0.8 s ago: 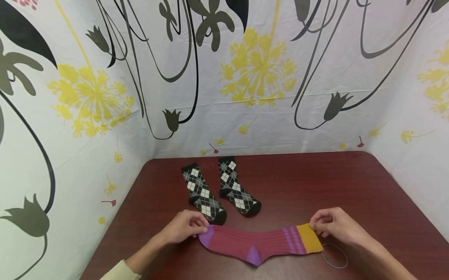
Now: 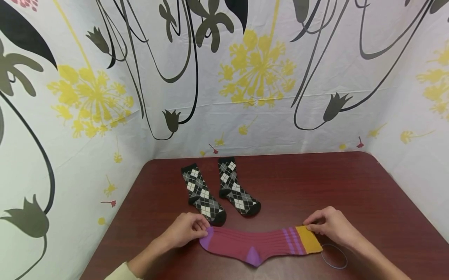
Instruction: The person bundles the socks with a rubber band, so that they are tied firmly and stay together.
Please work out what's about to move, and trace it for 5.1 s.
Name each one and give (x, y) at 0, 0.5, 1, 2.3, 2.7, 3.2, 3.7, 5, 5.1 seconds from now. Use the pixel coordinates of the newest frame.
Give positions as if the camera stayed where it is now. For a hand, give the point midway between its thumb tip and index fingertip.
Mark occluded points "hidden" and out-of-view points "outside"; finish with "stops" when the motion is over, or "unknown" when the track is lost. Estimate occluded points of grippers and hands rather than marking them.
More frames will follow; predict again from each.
black and grey argyle sock: (232, 187) (232, 187) (232, 187) (232, 187) (232, 187) (235, 186) (242, 189) stops
left hand: (215, 232) (214, 232) (214, 227) (250, 209) (262, 210) (266, 215) (265, 225) (261, 228) (261, 228)
right hand: (312, 227) (311, 227) (312, 221) (286, 182) (275, 174) (263, 171) (258, 164) stops

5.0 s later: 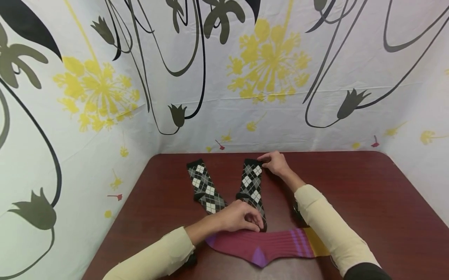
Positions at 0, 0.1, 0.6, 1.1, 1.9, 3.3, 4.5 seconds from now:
black and grey argyle sock: (250, 191) (250, 191) (250, 191) (252, 190) (258, 186) (258, 190) (264, 208)
left hand: (267, 229) (267, 229) (268, 229) (261, 217) (239, 193) (218, 184) (218, 200)
right hand: (266, 162) (267, 163) (267, 163) (273, 162) (290, 162) (310, 177) (323, 198)

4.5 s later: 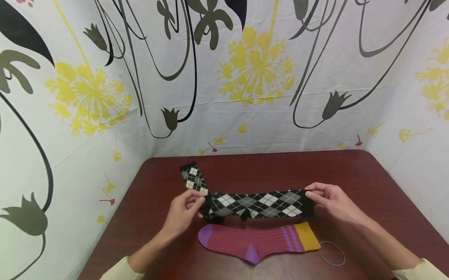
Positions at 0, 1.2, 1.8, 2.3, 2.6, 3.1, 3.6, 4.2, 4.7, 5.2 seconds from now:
black and grey argyle sock: (255, 205) (265, 226) (265, 238) stops
left hand: (211, 199) (214, 220) (216, 230) (215, 233) (215, 231) (216, 229) (217, 233) (219, 229) (216, 234) (212, 239)
right hand: (311, 193) (318, 214) (319, 222) (312, 224) (310, 225) (311, 228) (317, 230) (313, 228) (311, 223) (309, 223)

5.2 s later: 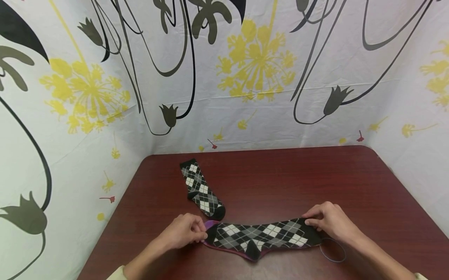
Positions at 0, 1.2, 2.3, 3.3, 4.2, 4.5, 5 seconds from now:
left hand: (212, 236) (217, 228) (214, 215) (228, 213) (230, 213) (231, 213) (231, 208)
right hand: (309, 221) (310, 220) (312, 206) (306, 202) (297, 201) (292, 199) (274, 199)

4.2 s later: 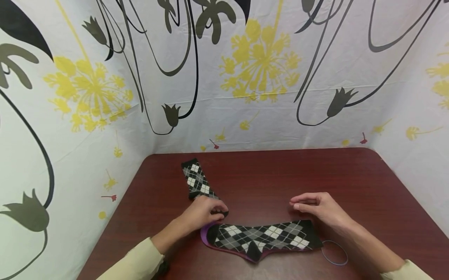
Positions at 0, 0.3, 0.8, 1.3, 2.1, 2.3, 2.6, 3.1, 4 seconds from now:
black and grey argyle sock: (201, 189) (201, 189) (202, 188) (210, 186) (228, 205) (229, 202) (231, 199) (237, 197) (239, 193)
left hand: (232, 214) (232, 213) (232, 208) (239, 204) (235, 189) (231, 186) (224, 182) (216, 177) (202, 174)
right hand: (299, 203) (294, 201) (275, 200) (250, 202) (241, 203) (243, 203) (249, 202) (261, 200) (284, 198)

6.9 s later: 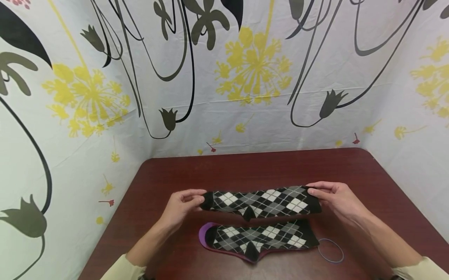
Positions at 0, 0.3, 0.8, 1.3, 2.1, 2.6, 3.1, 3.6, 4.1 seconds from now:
black and grey argyle sock: (260, 203) (261, 204) (262, 211) (264, 221) (263, 233) stops
left hand: (210, 196) (210, 201) (210, 208) (212, 219) (213, 231) stops
right hand: (312, 189) (313, 191) (315, 193) (317, 203) (311, 217) (309, 217) (307, 218) (306, 222) (308, 224)

